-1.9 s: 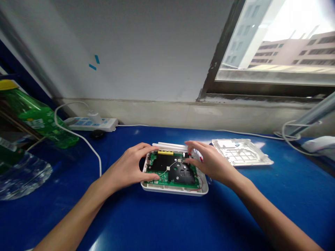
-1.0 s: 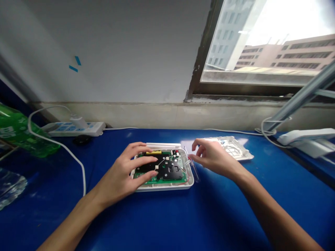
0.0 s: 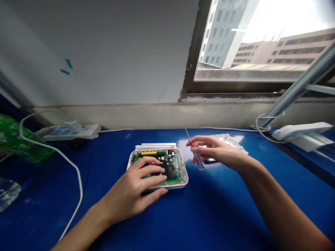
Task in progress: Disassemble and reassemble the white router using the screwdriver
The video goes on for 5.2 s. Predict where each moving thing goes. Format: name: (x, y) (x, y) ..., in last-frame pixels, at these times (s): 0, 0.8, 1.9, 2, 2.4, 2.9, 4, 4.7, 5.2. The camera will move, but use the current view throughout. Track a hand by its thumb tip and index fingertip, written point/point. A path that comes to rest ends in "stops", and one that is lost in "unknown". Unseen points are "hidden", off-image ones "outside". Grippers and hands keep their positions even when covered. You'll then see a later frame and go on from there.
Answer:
white perforated router cover: (226, 143) (226, 143) (216, 138) (213, 133) (160, 154) (133, 149) (143, 161) (144, 154) (148, 155)
screwdriver with clear and red handle: (195, 151) (204, 141) (190, 170) stops
blue fiber cable connector: hidden hidden hidden hidden hidden hidden (171, 169) (166, 152) (169, 153)
left hand: (162, 189)/(169, 181) (183, 148)/(183, 148) (179, 161)/(184, 154) (179, 154)/(181, 146) (146, 145)/(152, 138) (107, 137)/(115, 135) (120, 142)/(127, 139) (122, 146)/(126, 136) (128, 152)/(133, 139)
right hand: (191, 149)/(186, 148) (198, 145)/(199, 149) (223, 138)/(221, 138) (219, 134)/(217, 133) (175, 150)/(174, 147) (178, 154)/(188, 164) (174, 167)/(170, 163) (176, 155)/(171, 157) (177, 157)/(174, 162)

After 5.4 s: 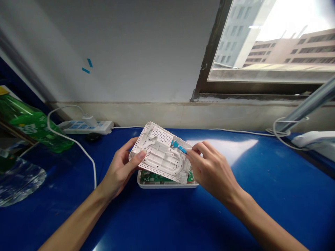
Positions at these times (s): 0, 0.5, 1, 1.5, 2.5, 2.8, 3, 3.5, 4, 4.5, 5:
white perforated router cover: (161, 152) (161, 151) (161, 156) (158, 155) (159, 140) (159, 145) (157, 148) (163, 161) (169, 167) (167, 167) (169, 164)
left hand: (148, 151)/(150, 138) (145, 149)/(150, 137) (143, 149)/(144, 130) (141, 148)/(142, 129) (134, 141)/(140, 124) (136, 136)/(133, 123) (129, 135)/(136, 125) (146, 150)/(145, 134) (149, 154)/(152, 146) (151, 157)/(154, 148) (160, 167)/(164, 149)
right hand: (193, 156)/(189, 161) (193, 153)/(186, 153) (187, 152)/(182, 152) (185, 150)/(180, 151) (187, 154)/(183, 141) (193, 157)/(183, 151) (195, 160)/(176, 157) (188, 184)/(178, 149) (188, 197)/(176, 157) (179, 184)/(173, 161) (196, 150)/(198, 149)

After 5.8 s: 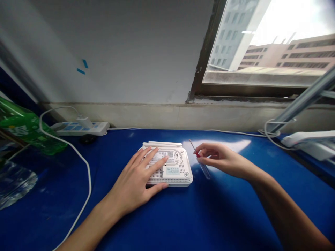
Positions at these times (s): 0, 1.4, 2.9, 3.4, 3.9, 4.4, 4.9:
screwdriver with clear and red handle: (202, 162) (188, 155) (174, 164) (177, 167) (220, 153) (224, 155) (215, 148)
small black screw: hidden hidden hidden hidden (204, 162) (204, 162) (193, 151)
left hand: (164, 184)/(168, 157) (140, 145)/(136, 142) (160, 165)/(161, 166) (164, 169)/(166, 168) (165, 172)/(167, 160) (168, 178)/(172, 164) (169, 179)/(172, 163)
right hand: (197, 160)/(195, 157) (187, 159)/(188, 154) (187, 164)/(185, 161) (175, 175)/(172, 168) (216, 154)/(214, 154) (220, 158)/(217, 158) (211, 150)/(208, 150)

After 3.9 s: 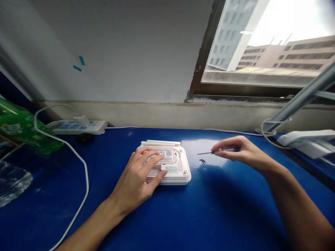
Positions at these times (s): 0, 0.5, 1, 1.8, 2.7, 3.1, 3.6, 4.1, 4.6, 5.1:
white router body with circuit board: (165, 176) (165, 176) (165, 176) (165, 176) (165, 178) (166, 180) stops
white perforated router cover: (163, 164) (163, 164) (163, 164) (163, 164) (165, 169) (165, 172) stops
screwdriver with clear and red handle: (218, 151) (221, 153) (213, 147) (202, 149) (186, 141) (187, 143) (187, 147) stops
small black screw: (202, 160) (202, 160) (192, 150) (181, 152) hidden hidden hidden hidden hidden hidden
left hand: (164, 170)/(165, 159) (167, 177)/(170, 162) (167, 177)/(171, 162) (167, 178)/(171, 162) (166, 192)/(171, 157) (168, 197)/(172, 160) (168, 200)/(171, 160) (169, 201)/(171, 160) stops
right hand: (214, 153)/(212, 152) (218, 156)/(215, 157) (209, 149)/(206, 148) (196, 152)/(193, 153) (184, 144)/(179, 139) (187, 145)/(182, 129) (182, 150)/(180, 136) (182, 150)/(181, 137) (181, 148)/(178, 139) (188, 146)/(181, 137)

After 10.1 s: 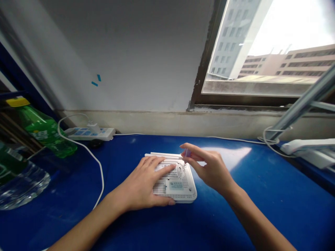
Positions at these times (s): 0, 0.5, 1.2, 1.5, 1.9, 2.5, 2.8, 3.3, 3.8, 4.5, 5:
white router body with circuit board: (170, 187) (170, 187) (170, 187) (170, 187) (170, 187) (170, 187) (169, 187) (170, 186) (169, 186) (168, 176) (168, 177)
white perforated router cover: (170, 178) (170, 179) (170, 179) (170, 179) (170, 179) (170, 178) (169, 179) (170, 178) (169, 179) (167, 171) (167, 171)
screwdriver with clear and red handle: (186, 154) (186, 154) (186, 152) (186, 153) (188, 153) (187, 154) (190, 156) (195, 151) (210, 150) (205, 153) (201, 153)
small black screw: hidden hidden hidden hidden hidden hidden hidden hidden (207, 168) (189, 173) (190, 174)
left hand: (173, 208)/(176, 166) (174, 208)/(176, 165) (174, 206)/(176, 166) (174, 207)/(176, 166) (174, 207)/(176, 165) (174, 206)/(175, 166) (174, 207)/(176, 166) (173, 206)/(176, 165) (174, 204)/(176, 165) (178, 191)/(171, 158) (177, 190)/(172, 158)
right hand: (186, 157)/(181, 149) (185, 159)/(179, 145) (186, 157)/(180, 143) (184, 157)/(181, 143) (189, 157)/(182, 142) (189, 157)/(182, 143) (184, 156)/(184, 148) (189, 157)/(192, 138) (207, 156)/(204, 136) (199, 159)/(205, 135) (195, 163)/(198, 139)

